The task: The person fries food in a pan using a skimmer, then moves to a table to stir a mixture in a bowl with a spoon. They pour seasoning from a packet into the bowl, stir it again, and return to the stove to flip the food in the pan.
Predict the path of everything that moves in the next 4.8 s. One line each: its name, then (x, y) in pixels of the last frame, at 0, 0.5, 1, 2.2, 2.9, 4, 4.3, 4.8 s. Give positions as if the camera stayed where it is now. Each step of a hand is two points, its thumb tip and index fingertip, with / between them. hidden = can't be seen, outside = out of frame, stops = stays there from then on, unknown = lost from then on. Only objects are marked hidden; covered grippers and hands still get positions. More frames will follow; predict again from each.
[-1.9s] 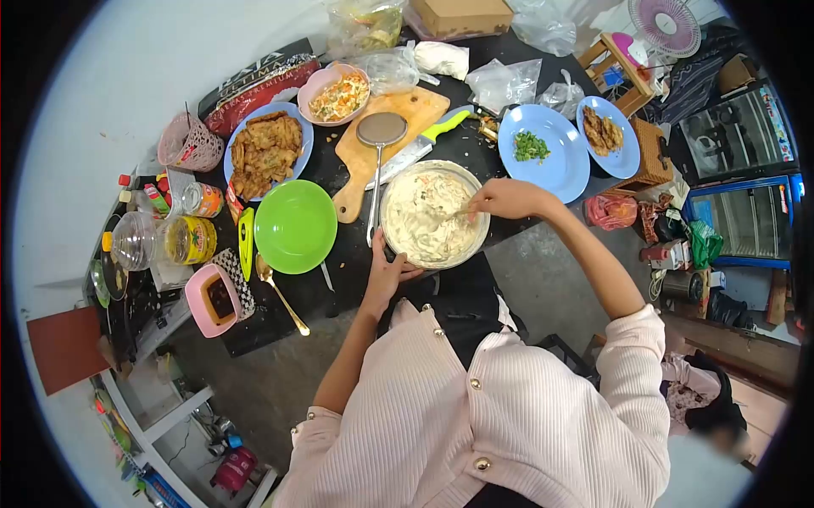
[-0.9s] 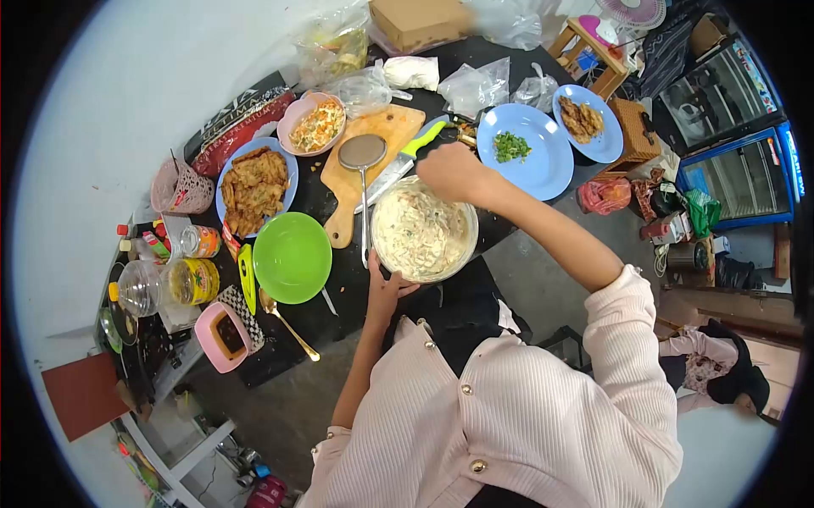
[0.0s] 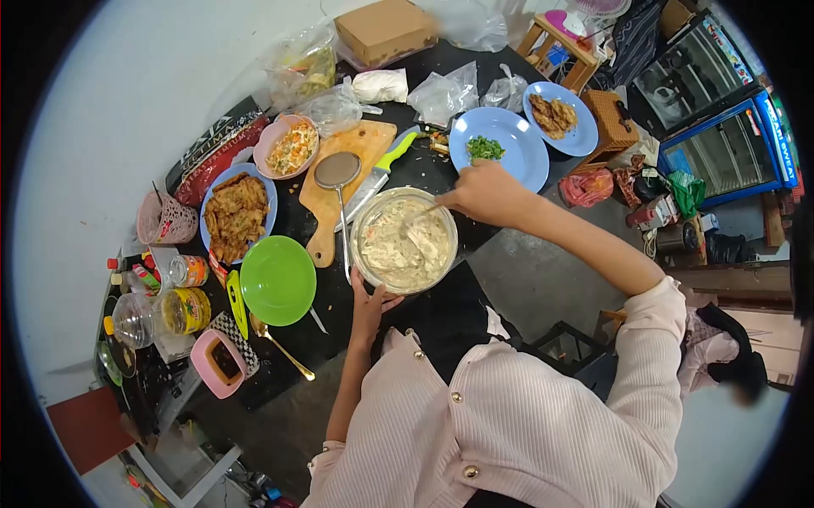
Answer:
gold metal mixing spoon: (424, 212) (412, 241) (451, 227) (428, 256) (423, 244) (415, 245) (421, 233) (407, 209)
right hand: (455, 207)/(444, 203) (423, 217)/(418, 213) (457, 214)/(458, 218) (458, 271)/(438, 252) (472, 248)/(448, 236) (446, 232)/(423, 236) (463, 216)/(446, 219) (426, 207)/(414, 205)

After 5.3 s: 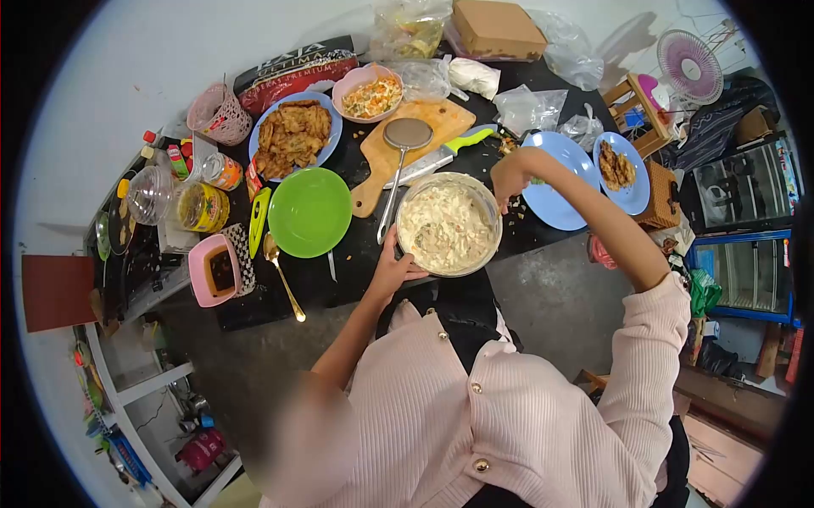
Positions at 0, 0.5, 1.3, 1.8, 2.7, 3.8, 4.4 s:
gold metal mixing spoon: (497, 220) (445, 245) (474, 241) (485, 237) (472, 213) (486, 235) (486, 235)
left hand: (413, 258)/(399, 226) (411, 253)/(394, 225) (412, 253)/(394, 223) (413, 254)/(394, 224) (412, 251)/(401, 234) (422, 282)/(397, 265) (390, 245)/(380, 232)
right hand: (506, 210)/(514, 208) (468, 248)/(451, 250) (509, 259)/(491, 239) (522, 256)/(507, 240) (503, 219)/(484, 208) (502, 250)/(507, 221) (509, 230)/(506, 219)

